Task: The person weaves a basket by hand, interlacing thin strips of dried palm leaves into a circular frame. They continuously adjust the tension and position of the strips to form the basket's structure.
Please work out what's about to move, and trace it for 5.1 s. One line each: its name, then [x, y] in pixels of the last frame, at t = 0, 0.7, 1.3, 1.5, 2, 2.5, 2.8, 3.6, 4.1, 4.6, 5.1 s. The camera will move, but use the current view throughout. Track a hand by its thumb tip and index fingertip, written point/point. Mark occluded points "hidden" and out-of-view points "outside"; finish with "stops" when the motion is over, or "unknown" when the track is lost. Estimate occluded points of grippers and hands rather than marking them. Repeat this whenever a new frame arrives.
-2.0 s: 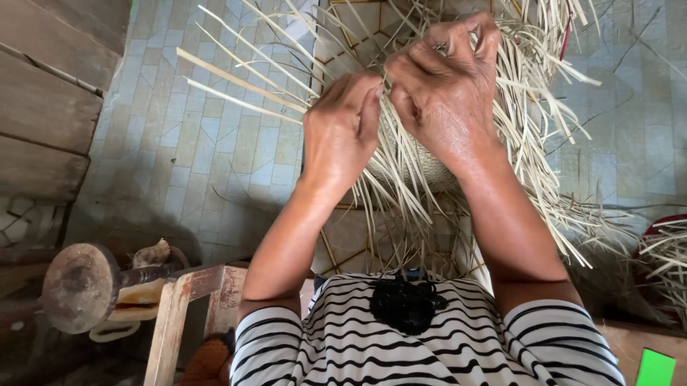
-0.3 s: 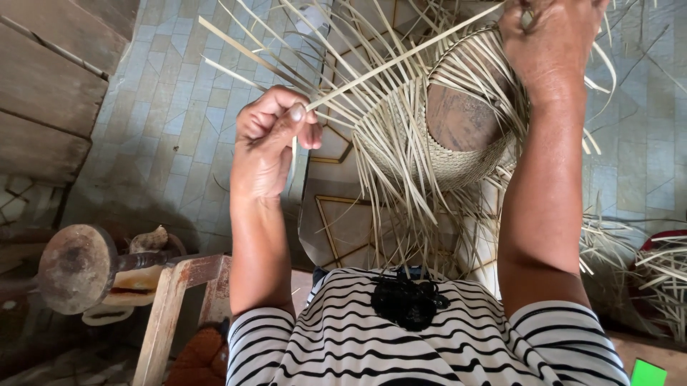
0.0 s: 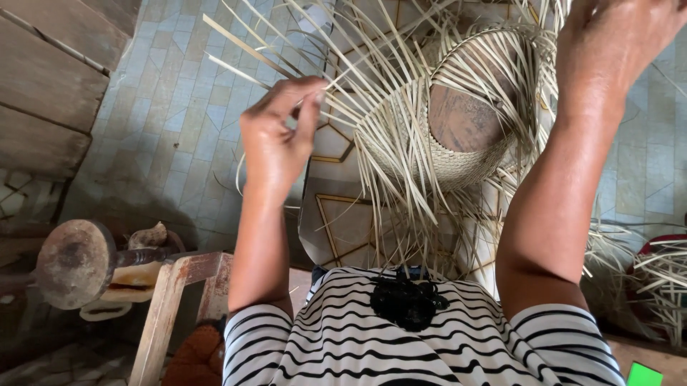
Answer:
thin dried palm leaf strip: [360, 62] [379, 81] [389, 63] [371, 61] [407, 87] [423, 57] [402, 64] [409, 63] [399, 63] [419, 63] [388, 94]
left hand: [317, 93]/[330, 90] [371, 98]/[375, 75] [296, 103]/[307, 110] [254, 99]/[264, 99] [404, 91]/[398, 83] [356, 103]/[365, 116] [360, 100]/[369, 103] [356, 111]/[359, 119] [394, 78]/[400, 75] [361, 117]/[375, 123] [369, 101]/[376, 100]
right hand: [603, 15]/[615, 16] [396, 82]/[389, 82] [484, 36]/[470, 50] [494, 36]/[481, 51] [424, 87]/[421, 90] [507, 21]/[498, 50] [454, 46]/[441, 20] [483, 1]/[487, 33] [412, 43]/[418, 50] [511, 9]/[517, 34] [395, 94]/[394, 90]

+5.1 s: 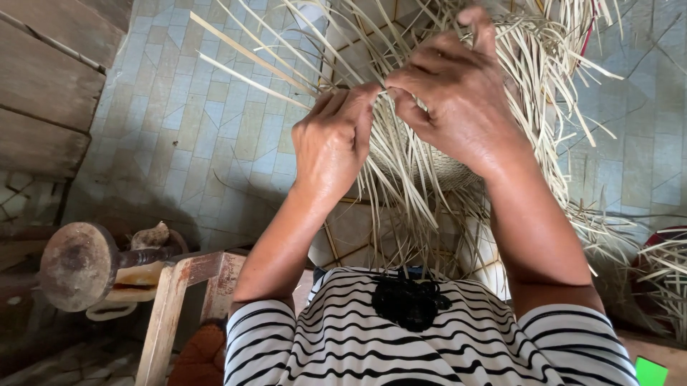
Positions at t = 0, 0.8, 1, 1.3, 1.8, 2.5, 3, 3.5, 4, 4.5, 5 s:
thin dried palm leaf strip: [384, 89] [411, 57] [422, 71] [429, 70] [431, 39] [429, 61] [449, 63] [456, 74] [473, 73] [469, 72] [392, 95]
left hand: [365, 97]/[373, 95] [357, 95]/[349, 62] [411, 77]/[414, 69] [397, 98]/[410, 100] [380, 98]/[388, 89] [405, 87]/[409, 79] [413, 95]/[424, 91] [417, 118]/[430, 116] [417, 131]/[426, 131] [410, 135]/[415, 139] [384, 104]/[390, 110]
right hand: [392, 89]/[391, 85] [477, 34]/[458, 49] [440, 74]/[435, 72] [469, 46]/[456, 52] unknown

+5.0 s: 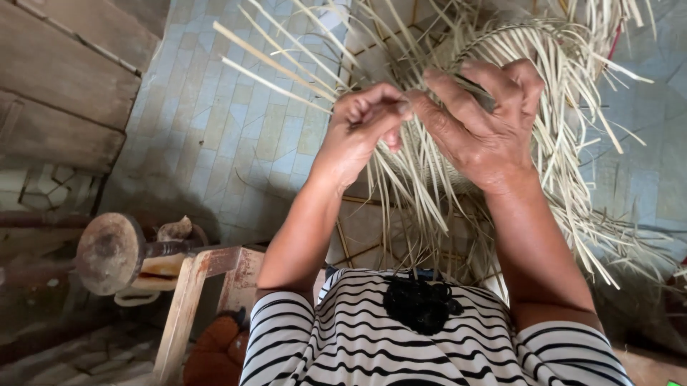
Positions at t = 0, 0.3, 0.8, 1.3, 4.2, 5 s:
thin dried palm leaf strip: [412, 104] [415, 101] [484, 70] [464, 71] [413, 95] [391, 90]
left hand: [404, 114]/[410, 119] [407, 112]/[412, 120] [411, 140]/[413, 146] [409, 113]/[420, 102] [396, 102]/[405, 103] [309, 136]/[320, 139]
right hand: [403, 101]/[414, 88] [414, 85]/[424, 83] [594, 15]/[589, 12] [473, 68]/[462, 62] [418, 96]/[425, 84] [524, 53]/[523, 63]

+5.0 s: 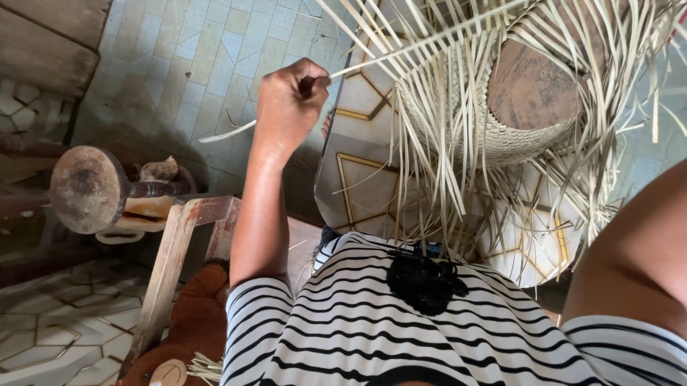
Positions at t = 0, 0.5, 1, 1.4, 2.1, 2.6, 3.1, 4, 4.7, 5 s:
thin dried palm leaf strip: [429, 41] [422, 86] [426, 92] [416, 86] [404, 76] [399, 75] [404, 74] [436, 64] [436, 64] [443, 60]
partly woven palm leaf basket on wooden form: [505, 84] [505, 84] [505, 84] [494, 90] [481, 92] [490, 91] [498, 83] [520, 77] [527, 89] [533, 87]
left hand: [322, 87]/[335, 92] [394, 97]/[407, 101] [378, 88]/[393, 83] [358, 80]/[388, 103] [387, 92]/[397, 93] [382, 88]/[398, 88] [382, 89]/[394, 85] [404, 89]/[409, 82] [406, 85]/[408, 83] [412, 83]/[414, 78]
right hand: [601, 14]/[594, 26] [452, 71]/[454, 83] [566, 47]/[545, 55] [475, 45]/[462, 57] [439, 58]/[438, 71] [426, 55]/[427, 70] [423, 55]/[429, 66] outside [496, 48]/[526, 42] [493, 48]/[532, 42]

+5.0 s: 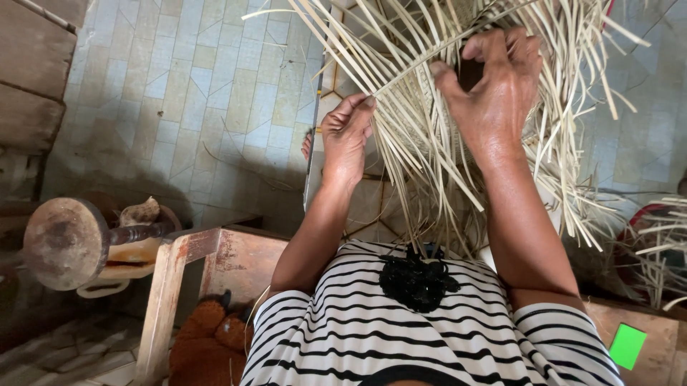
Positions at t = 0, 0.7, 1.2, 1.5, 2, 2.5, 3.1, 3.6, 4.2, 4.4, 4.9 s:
thin dried palm leaf strip: [397, 79] [393, 82] [382, 85] hidden hidden hidden hidden hidden hidden hidden hidden
partly woven palm leaf basket on wooden form: [481, 94] [480, 89] [468, 88] [462, 86] [458, 85] [457, 85] [462, 88] [466, 90] [460, 90] [463, 89] [467, 92]
left hand: [372, 103]/[374, 98] [370, 109]/[371, 103] [365, 99]/[367, 95] [360, 109]/[367, 99] [359, 107]/[368, 94] [365, 107]/[371, 102] [365, 100]/[372, 98] [367, 101]/[357, 102] [365, 89]/[368, 92] [368, 82]/[377, 89] [375, 93]/[370, 95]
right hand: [440, 65]/[472, 56] [445, 81]/[470, 61] [425, 109]/[420, 79] [363, 111]/[367, 105] [374, 117]/[370, 119] [340, 72]/[351, 83] [387, 121]/[374, 119] [349, 81]/[344, 56] [377, 113]/[373, 107] [381, 103]/[373, 103] [370, 77]/[378, 84]

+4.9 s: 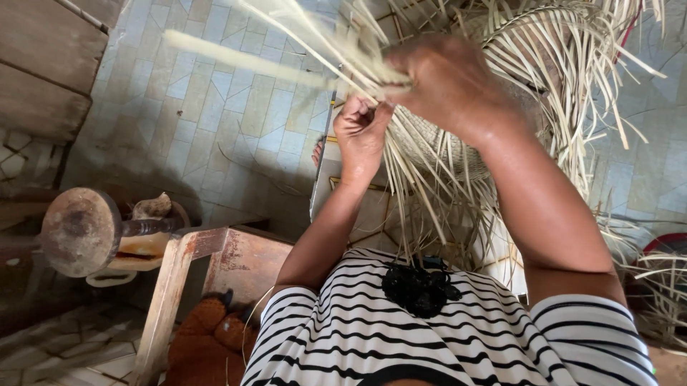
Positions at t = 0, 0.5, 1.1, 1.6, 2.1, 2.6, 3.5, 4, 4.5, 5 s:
left hand: [392, 103]/[387, 104] [394, 101]/[399, 98] [392, 104]/[381, 83] [392, 96]/[396, 88] [397, 95]/[394, 88] [400, 92]/[401, 83] [402, 88]/[404, 80] [408, 89]/[404, 80] [407, 80]/[409, 76] [411, 84]/[411, 87]
right hand: [388, 87]/[396, 95] [411, 114]/[398, 111] [391, 100]/[388, 90] [408, 111]/[399, 104] [390, 72]/[391, 72] [423, 108]/[404, 104] [418, 112]/[409, 106] [377, 50]/[381, 58] [424, 105]/[420, 96] [384, 31]/[366, 29]

